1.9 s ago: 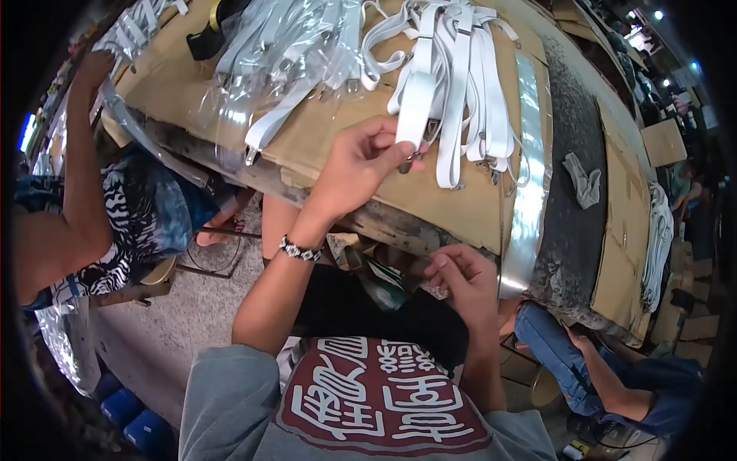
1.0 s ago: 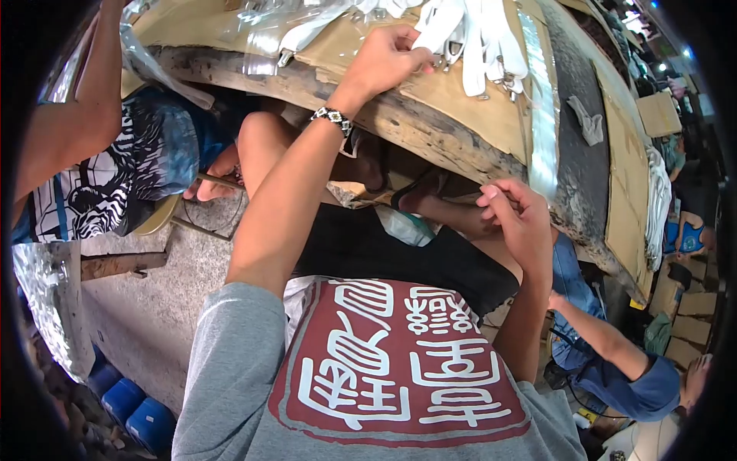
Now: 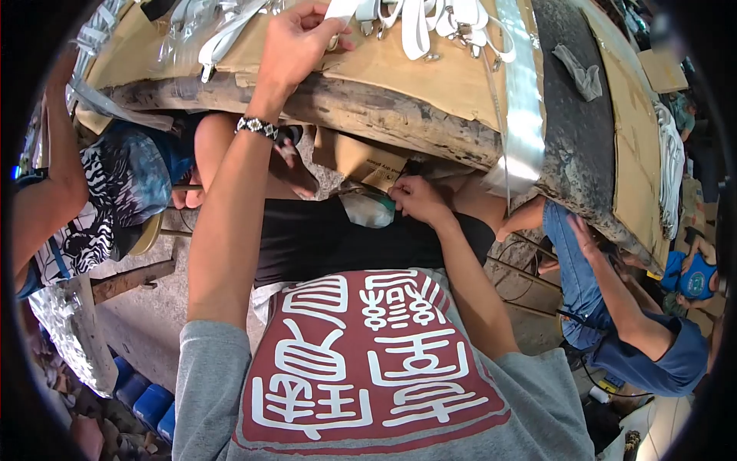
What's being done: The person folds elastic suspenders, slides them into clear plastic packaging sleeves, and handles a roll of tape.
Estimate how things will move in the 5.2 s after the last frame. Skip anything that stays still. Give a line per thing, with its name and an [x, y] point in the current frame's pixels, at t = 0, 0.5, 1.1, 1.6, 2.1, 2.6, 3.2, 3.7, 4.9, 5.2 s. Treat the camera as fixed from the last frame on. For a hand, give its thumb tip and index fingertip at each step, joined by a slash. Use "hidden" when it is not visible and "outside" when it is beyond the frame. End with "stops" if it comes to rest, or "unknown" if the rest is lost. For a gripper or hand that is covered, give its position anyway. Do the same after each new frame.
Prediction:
white Y-shaped suspenders: [343, 8] outside outside outside outside outside outside outside outside outside
right hand: [388, 196]/[391, 199] [396, 192]/[398, 198] [396, 196]/[395, 198] [388, 187]/[392, 193] [394, 181]/[401, 188] [393, 181]/[394, 189] [392, 183]/[393, 190] [392, 185]/[396, 194] [391, 183]/[394, 194] [395, 180]/[398, 188]

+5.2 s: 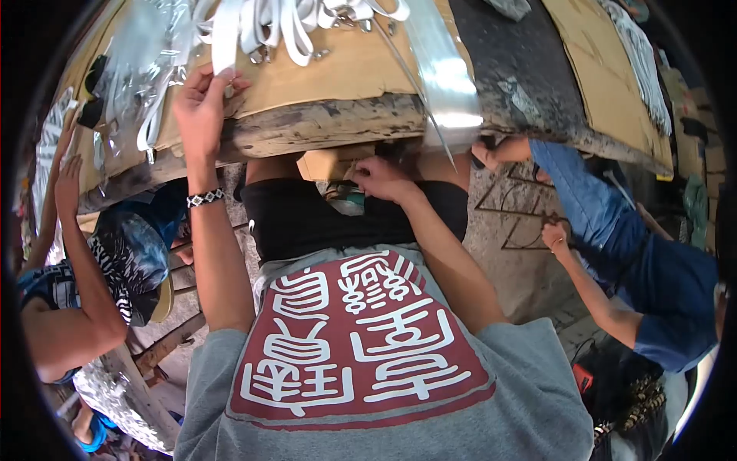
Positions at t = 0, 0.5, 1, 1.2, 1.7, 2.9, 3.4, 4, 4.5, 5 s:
white Y-shaped suspenders: [227, 29] [217, 24] [216, 17] [216, 20] [216, 23] [235, 12] outside outside [232, 6] outside
clear plastic sleeve: [340, 187] [345, 189] [350, 192] [350, 191] hidden [338, 195] [326, 191] hidden hidden [331, 201]
left hand: [227, 71]/[231, 66] [214, 73]/[215, 70] [211, 69]/[215, 66] [210, 70]/[215, 67] [209, 70]/[212, 67] [221, 70]/[225, 66] [225, 66]/[230, 62] [226, 67]/[230, 65] [228, 67]/[232, 61] [225, 68]/[227, 64]
right hand: [351, 175]/[358, 180] [353, 179]/[354, 177] [358, 182]/[357, 176] [354, 185]/[359, 175] [356, 183]/[355, 178] [349, 187]/[355, 185] [338, 164]/[340, 163] [318, 143]/[321, 136] [316, 149]/[317, 144] [325, 169]/[325, 170]

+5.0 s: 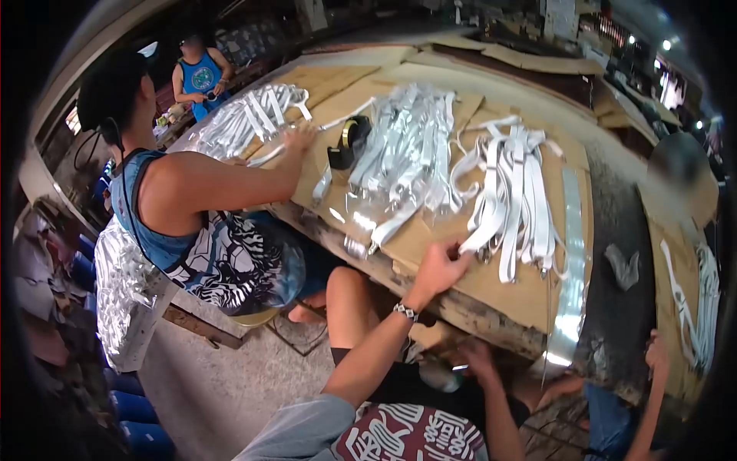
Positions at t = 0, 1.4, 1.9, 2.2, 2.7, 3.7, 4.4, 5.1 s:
white Y-shaped suspenders: [493, 196] [478, 193] [482, 187] [487, 190] [487, 191] [495, 186] [507, 192] [512, 199]
clear plastic sleeve: [449, 369] [418, 359] [437, 364] [440, 359] [447, 358] [476, 304] stops
left hand: [471, 254]/[470, 249] [456, 247]/[455, 239] [460, 251]/[459, 246] [462, 251]/[461, 247] [463, 251]/[461, 249] [466, 248]/[471, 244] [503, 252]/[503, 238] [508, 263]/[506, 246]
right hand: [461, 346]/[459, 347] [438, 354]/[436, 347] [447, 357]/[445, 351] [451, 352]/[447, 349] [457, 351]/[453, 351] [498, 286]/[493, 282] [493, 292]/[487, 290] [494, 298]/[486, 297]

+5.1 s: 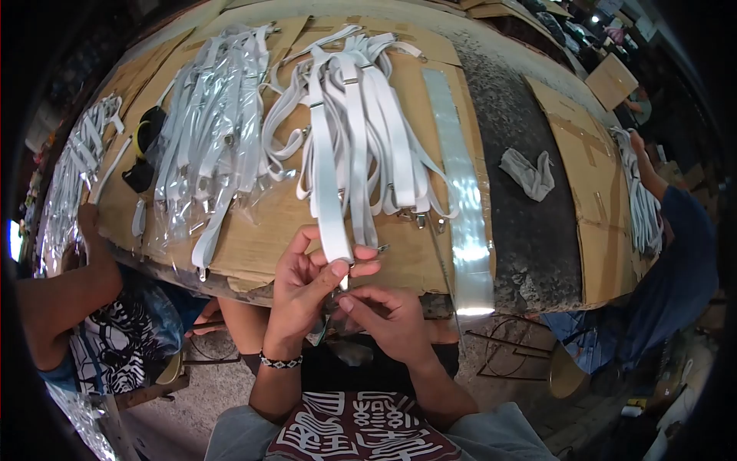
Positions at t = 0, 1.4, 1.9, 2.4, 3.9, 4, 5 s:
white Y-shaped suspenders: [322, 156] [341, 154] [337, 157] [341, 166] [336, 160] [335, 159] [323, 151]
clear plastic sleeve: [334, 317] [350, 314] [349, 317] [339, 303] [343, 323] [342, 323] [337, 327]
left hand: [343, 262]/[337, 228] [340, 258]/[345, 268] [330, 246]/[343, 249] [324, 244]/[335, 238] [321, 241]/[335, 245] [320, 239]/[336, 242] [294, 231]/[324, 229]
right hand: [346, 303]/[338, 300] [352, 288]/[342, 286] [352, 276]/[344, 284] [343, 258]/[336, 254] [339, 263]/[334, 264] [340, 261]/[334, 261] [333, 285]/[331, 287]

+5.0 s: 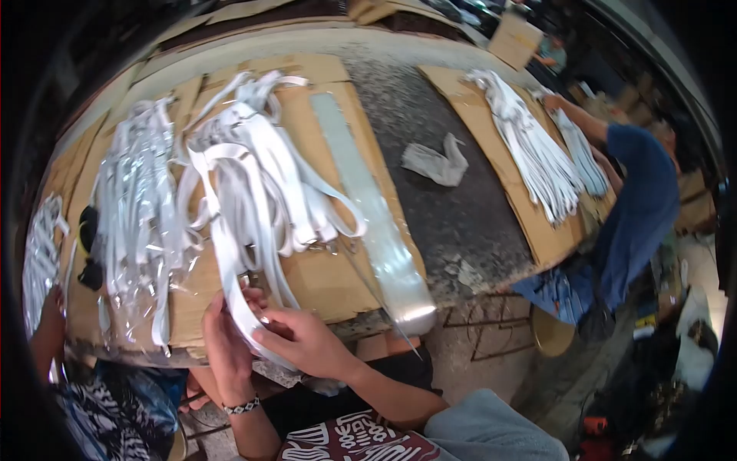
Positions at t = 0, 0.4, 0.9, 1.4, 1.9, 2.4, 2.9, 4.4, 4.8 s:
white Y-shaped suspenders: [217, 219] [211, 242] [209, 265] [202, 299] [179, 295] [204, 303] [239, 324] [55, 296] [84, 227]
clear plastic sleeve: [276, 369] [286, 380] [276, 388] [262, 403] [246, 367] [253, 378] [263, 374] [65, 322] [123, 327]
left hand: [216, 295]/[242, 286] [230, 301]/[252, 295] [212, 290]/[228, 284] [191, 290]/[214, 279] [159, 299]/[172, 274] [189, 307]/[201, 288] [225, 345]/[229, 315] unknown
right hand: [259, 333]/[261, 335] [260, 338]/[255, 336] [268, 371]/[267, 370] [269, 397]/[267, 390] [258, 364]/[253, 358] [255, 371]/[253, 362] [255, 360]/[243, 343] [291, 453]/[256, 417] [297, 389]/[286, 372]

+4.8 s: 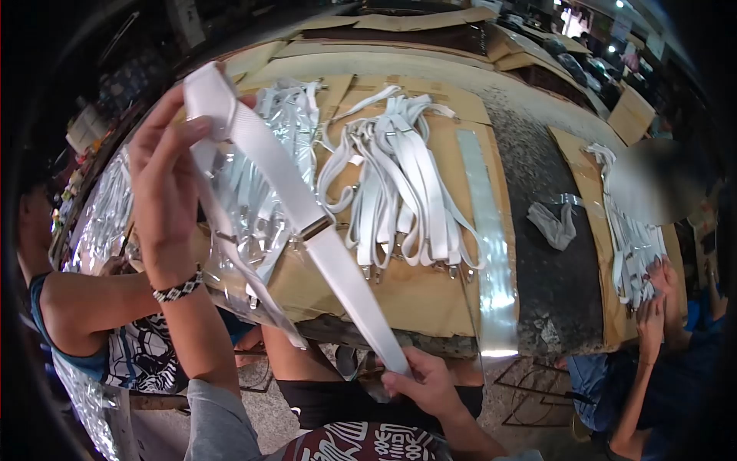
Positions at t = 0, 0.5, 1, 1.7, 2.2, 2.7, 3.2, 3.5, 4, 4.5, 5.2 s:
white Y-shaped suspenders: [265, 161] [290, 126] [324, 190] [353, 202] [345, 196] [348, 200] [347, 200] [348, 200] [349, 200] [350, 201] [362, 221]
clear plastic sleeve: [240, 265] [251, 239] [259, 259] [286, 259] [281, 263] stops
clear plastic sleeve: hidden hidden hidden hidden [504, 257] [504, 257] [504, 257] [503, 268] [502, 271] [505, 273] [425, 369]
thin metal rod: [472, 328] [472, 328] [472, 328] [472, 328] [472, 328] [475, 320] [460, 314] [460, 325] [460, 325] [460, 325] hidden
left hand: [197, 125]/[214, 80] [243, 79]/[249, 55] [286, 155]/[288, 146] [385, 308]/[403, 312] stops
right hand: [387, 379]/[381, 362] [394, 343]/[384, 343] [381, 353]/[373, 347] [411, 361]/[417, 341] [512, 308]/[524, 310] [482, 372]/[494, 376] [458, 358]/[463, 361] [517, 324]/[527, 326] [520, 328]/[524, 330] [521, 321]/[522, 323] [419, 365]/[425, 346]

